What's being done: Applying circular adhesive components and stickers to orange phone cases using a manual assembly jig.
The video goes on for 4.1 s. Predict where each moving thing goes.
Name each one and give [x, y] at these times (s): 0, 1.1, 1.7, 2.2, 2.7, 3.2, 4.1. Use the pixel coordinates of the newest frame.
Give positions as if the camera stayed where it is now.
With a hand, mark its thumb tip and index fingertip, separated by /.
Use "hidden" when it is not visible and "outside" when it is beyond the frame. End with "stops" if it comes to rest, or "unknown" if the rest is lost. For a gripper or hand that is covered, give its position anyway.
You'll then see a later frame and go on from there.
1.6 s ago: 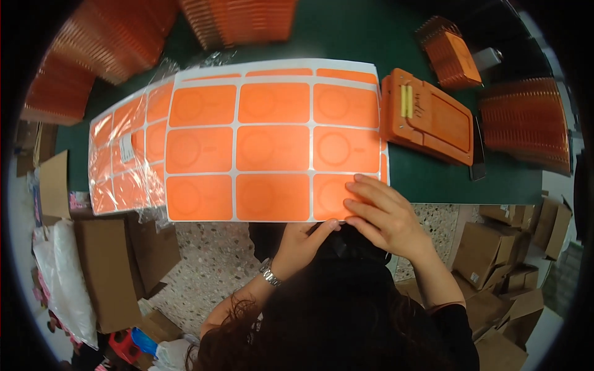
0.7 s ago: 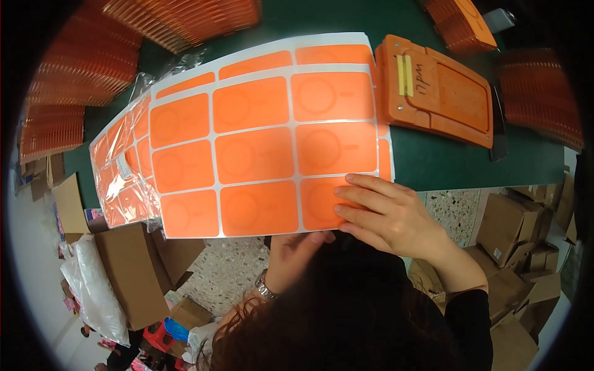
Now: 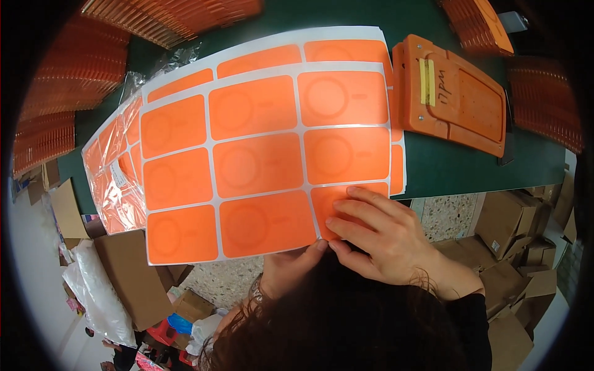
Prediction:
orange adhesive sticker: [350, 210] [377, 191] [483, 115] [485, 108] [484, 112] hidden hidden
left hand: [322, 244]/[317, 223] [301, 242]/[304, 231] [162, 205]/[177, 193] [97, 20]/[96, 7] unknown
right hand: [339, 244]/[335, 223] [403, 185]/[398, 185] [477, 73]/[482, 75] [444, 88]/[453, 79] [520, 101]/[514, 86] [495, 106]/[482, 101] [480, 149]/[495, 94]

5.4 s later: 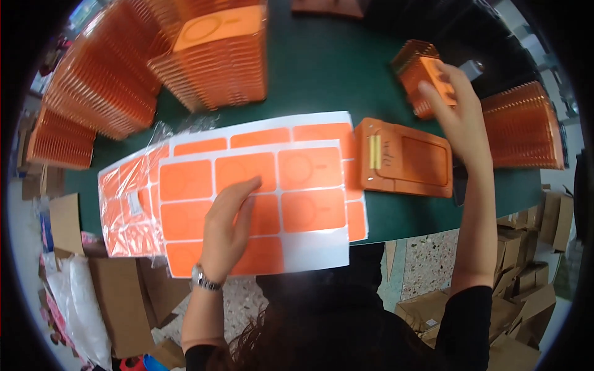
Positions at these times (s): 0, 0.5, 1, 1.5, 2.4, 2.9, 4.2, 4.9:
orange adhesive sticker: [313, 210] [307, 210] [306, 206] [315, 176] [422, 163] [420, 168] hidden hidden
translucent orange phone case: [209, 30] [209, 30] [209, 30] [209, 30] [190, 31] [388, 146] [405, 160] [429, 62]
left hand: [248, 200]/[254, 182] [293, 262]/[277, 218] [295, 264]/[270, 215] [289, 269]/[275, 223] [133, 72]/[137, 62] [341, 171]/[343, 163] [368, 184]/[392, 127] [295, 173]/[273, 117]
right hand: [426, 85]/[433, 67] [324, 229]/[320, 210] [321, 234]/[317, 225] [349, 180]/[354, 174] [434, 139]/[434, 133] [451, 154]/[443, 153] [424, 196]/[433, 136] [422, 77]/[445, 75]

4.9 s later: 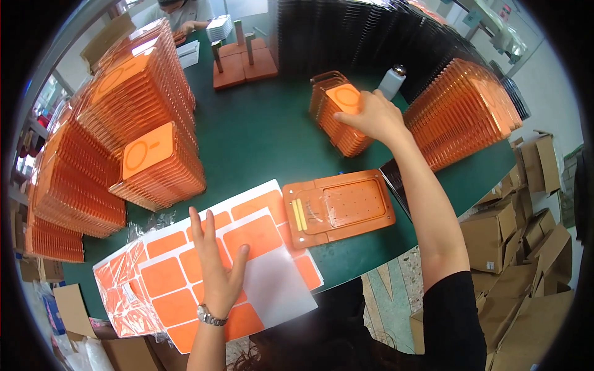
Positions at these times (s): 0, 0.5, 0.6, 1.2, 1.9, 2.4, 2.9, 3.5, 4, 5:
orange adhesive sticker: [252, 238] [252, 238] [254, 244] [255, 243] [352, 194] [343, 205] [354, 203] hidden hidden hidden
translucent orange phone case: [343, 96] [351, 106] [351, 106] [351, 106] [351, 106] [351, 106] [351, 106] [351, 106] [351, 106] hidden
translucent orange phone case: [144, 153] [144, 153] [144, 153] [144, 153] [144, 153] [138, 152] [286, 198] [336, 202] [337, 204] [342, 92]
left hand: [243, 247]/[208, 210] [260, 290]/[222, 255] [264, 293]/[224, 258] [265, 294]/[224, 260] [125, 206]/[106, 181] [109, 186]/[108, 180] [243, 231]/[244, 231] [298, 228]/[279, 192] [303, 232]/[272, 181] [215, 261]/[208, 234]
right hand: [337, 117]/[363, 102] [278, 251]/[268, 239] [270, 263]/[264, 255] [268, 263]/[264, 257] [360, 172]/[362, 169] [344, 182]/[341, 179] [395, 163]/[391, 155] [369, 179]/[367, 188] [369, 224]/[366, 177] [335, 113]/[364, 98]

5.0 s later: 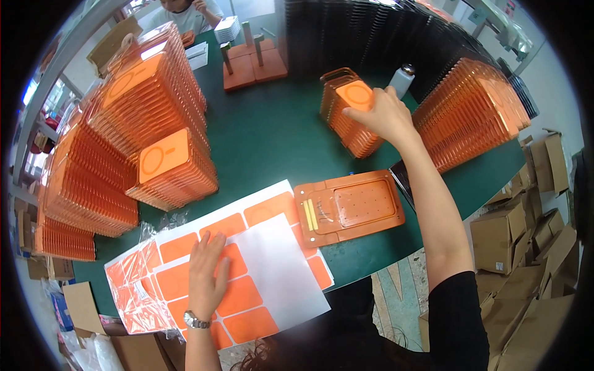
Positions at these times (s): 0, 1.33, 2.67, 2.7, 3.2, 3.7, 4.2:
orange adhesive sticker: [251, 325] [253, 320] [365, 203] [365, 202] [360, 202] hidden hidden
translucent orange phone case: [353, 93] [364, 106] stops
translucent orange phone case: [161, 159] [161, 159] [136, 174] [133, 180] [211, 215] [346, 201] [349, 203]
left hand: [227, 260]/[221, 234] [234, 254]/[228, 235] [106, 219]/[108, 208] [104, 224]/[107, 212] [164, 252]/[172, 248] [309, 230]/[304, 224] [303, 228]/[281, 193]
right hand: [345, 114]/[374, 99] [257, 311]/[253, 307] [372, 229]/[371, 222] [372, 228]/[371, 222] [361, 226]/[367, 222] [420, 192]/[408, 197] [378, 181]/[376, 188]

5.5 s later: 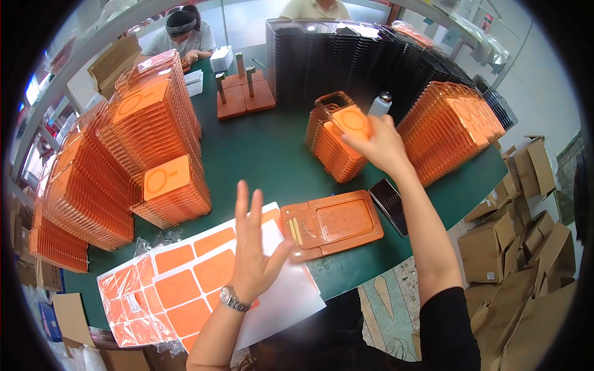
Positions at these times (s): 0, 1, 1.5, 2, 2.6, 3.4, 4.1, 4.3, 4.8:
orange adhesive sticker: hidden [232, 300] [232, 307] [350, 224] [342, 218] [338, 218] hidden hidden hidden
translucent orange phone case: [347, 118] [345, 129] stops
translucent orange phone case: [162, 180] [162, 180] [162, 180] [162, 180] [155, 182] [144, 219] [331, 218] [331, 220] [333, 223]
left hand: [291, 241]/[257, 190] [198, 273]/[191, 249] [202, 274]/[197, 255] [125, 239]/[121, 224] [120, 216]/[120, 208] [107, 269]/[109, 261] [298, 251]/[296, 241] [298, 255]/[294, 231] [299, 250]/[269, 209]
right hand: [345, 139]/[369, 123] [234, 302]/[229, 298] [231, 296]/[228, 293] [365, 236]/[366, 228] [347, 239]/[348, 234] [341, 239]/[347, 240] [380, 201]/[374, 197] [366, 197]/[360, 199] [363, 225]/[365, 187]

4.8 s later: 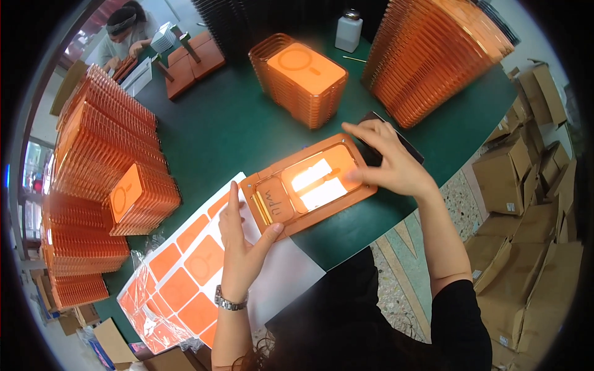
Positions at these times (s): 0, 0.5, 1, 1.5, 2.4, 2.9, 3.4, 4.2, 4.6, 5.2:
translucent orange phone case: [311, 184] [307, 188] [380, 117] [361, 119] [292, 57] [293, 66] stops
left hand: [277, 224]/[233, 184] [290, 228]/[270, 183] [194, 269]/[142, 235] [205, 281]/[173, 267] [210, 281]/[178, 268] [212, 296]/[203, 283] [189, 283]/[184, 273] [190, 285]/[184, 272] [193, 284]/[189, 266] [199, 286]/[192, 264]
right hand: [349, 181]/[346, 130] [342, 211]/[317, 152] [460, 152]/[326, 125] [467, 166]/[302, 133] [299, 80]/[323, 45] [205, 261]/[199, 259] [202, 261]/[194, 263] [197, 265]/[188, 269] [205, 264]/[193, 265] [197, 250]/[197, 249]

